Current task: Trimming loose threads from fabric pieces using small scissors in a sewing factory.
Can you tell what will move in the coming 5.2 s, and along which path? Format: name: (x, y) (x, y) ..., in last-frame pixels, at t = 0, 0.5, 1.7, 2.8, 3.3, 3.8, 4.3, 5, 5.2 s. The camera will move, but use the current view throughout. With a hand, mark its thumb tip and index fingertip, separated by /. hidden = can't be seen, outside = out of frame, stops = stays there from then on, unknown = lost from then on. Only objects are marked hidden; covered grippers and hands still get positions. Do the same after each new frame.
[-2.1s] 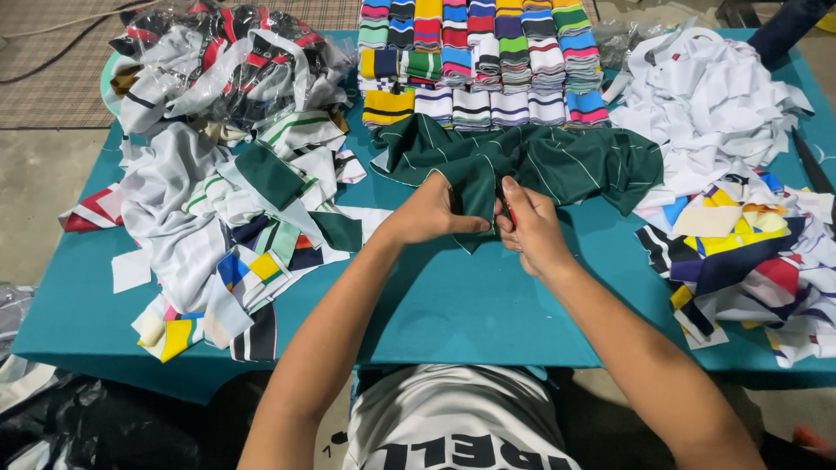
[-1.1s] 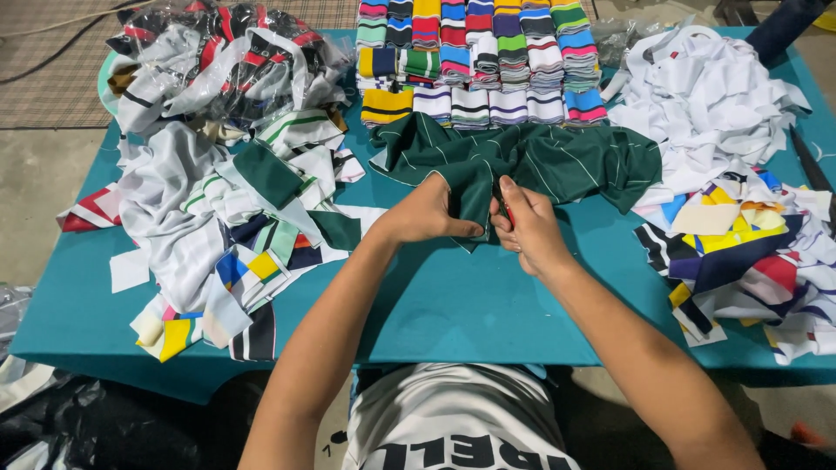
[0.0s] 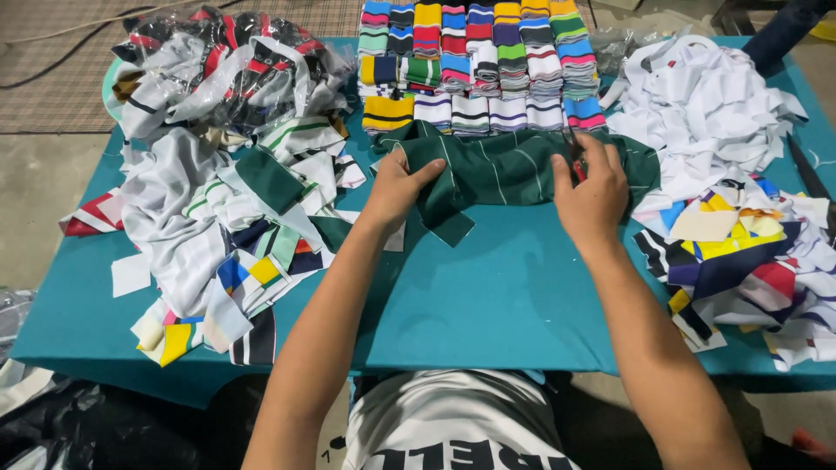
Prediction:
small red-handled thread scissors: (577, 164) (491, 211) (501, 209) (505, 208) stops
left hand: (444, 160)/(438, 153) (476, 190)/(465, 163) (479, 207)/(472, 165) (479, 209)/(474, 170) (483, 210)/(477, 168) (490, 215)/(486, 168) (489, 219)/(486, 172) (486, 221)/(487, 179) (492, 228)/(496, 178)
right hand: (558, 158)/(576, 140) (494, 183)/(476, 229) (501, 177)/(494, 219) (507, 175)/(498, 216) (509, 174)/(495, 217) (509, 173)/(496, 214) (507, 174)/(497, 215) (511, 172)/(499, 213) (514, 170)/(499, 213)

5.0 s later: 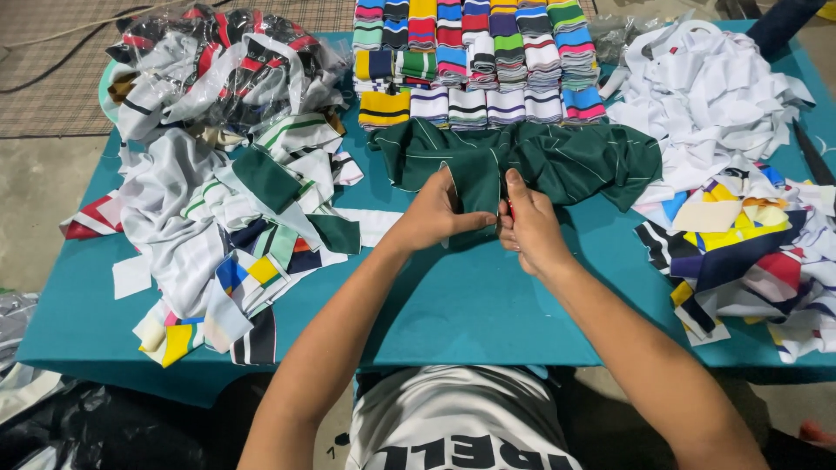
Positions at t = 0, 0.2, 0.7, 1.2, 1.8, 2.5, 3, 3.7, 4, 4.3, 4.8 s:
small red-handled thread scissors: (509, 204) (511, 202) (508, 201) (548, 179) (566, 162) (539, 168) (504, 206) stops
left hand: (488, 219)/(488, 177) (493, 226)/(497, 175) (489, 228)/(494, 173) (442, 148)/(456, 169) (449, 175)/(441, 169) (441, 171)/(405, 156) (431, 162)/(382, 115) (482, 190)/(464, 113) stops
right hand: (512, 169)/(500, 211) (515, 167)/(500, 211) (511, 167)/(502, 215) (522, 180)/(551, 146) (536, 161)/(559, 140) (530, 162)/(526, 154) (499, 192)/(487, 193) (497, 183)/(488, 196) (497, 183)/(492, 193) stops

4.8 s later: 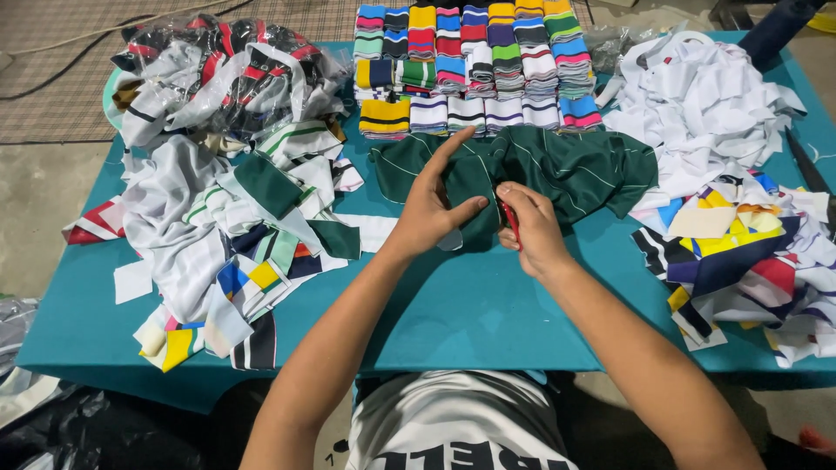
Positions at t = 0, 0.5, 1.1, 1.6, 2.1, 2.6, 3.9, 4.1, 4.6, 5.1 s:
small red-handled thread scissors: (508, 213) (507, 212) (509, 214) (509, 213) (508, 212) (508, 213) (495, 201) (546, 182) (608, 149) (546, 174)
left hand: (486, 198)/(467, 123) (485, 196)/(464, 122) (486, 201)/(467, 123) (489, 205)/(471, 125) (492, 211)/(477, 127) (491, 216)/(480, 129) (475, 190)/(472, 139) (423, 147)/(438, 133) (439, 162)/(438, 134) (428, 154)/(447, 128)
right hand: (500, 189)/(495, 198) (500, 189)/(493, 196) (500, 190)/(494, 195) (502, 189)/(497, 193) (501, 189)/(496, 202) (500, 188)/(496, 204) (496, 187)/(486, 197) (523, 176)/(551, 148) (602, 137)/(638, 107) (539, 162)/(544, 145)

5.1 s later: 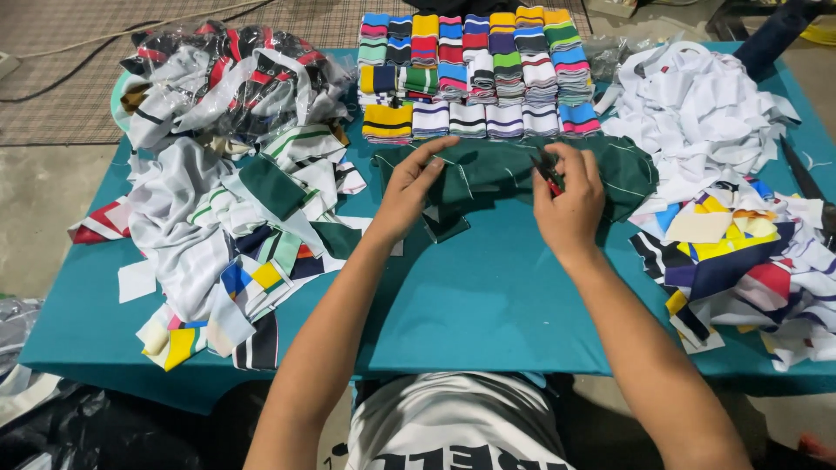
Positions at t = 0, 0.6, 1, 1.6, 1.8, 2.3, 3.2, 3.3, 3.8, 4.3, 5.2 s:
small red-handled thread scissors: (550, 179) (492, 218) (498, 214) (499, 212) (499, 211) (500, 210) stops
left hand: (434, 158)/(453, 133) (470, 191)/(464, 137) (479, 195)/(475, 143) (481, 195)/(473, 139) (484, 198)/(476, 139) (486, 201)/(477, 139) (488, 209)/(479, 139) (488, 208)/(479, 139) (487, 209)/(477, 139) (492, 217)/(485, 143) (490, 225)/(490, 145)
right hand: (542, 167)/(548, 150) (496, 197)/(478, 217) (498, 196)/(484, 201) (498, 194)/(483, 199) (498, 193)/(484, 197) (500, 192)/(485, 197) (500, 192)/(487, 203) stops

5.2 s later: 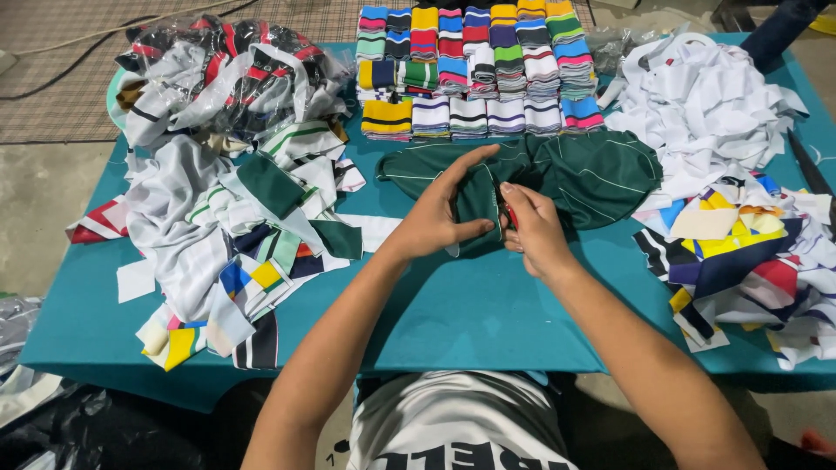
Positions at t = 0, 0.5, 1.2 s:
small red-handled thread scissors: (508, 211) (538, 191) (600, 160)
left hand: (493, 224)/(493, 142) (456, 169)/(469, 148) (447, 203)/(443, 125)
right hand: (502, 184)/(493, 205) (513, 176)/(513, 176) (568, 154)/(587, 129)

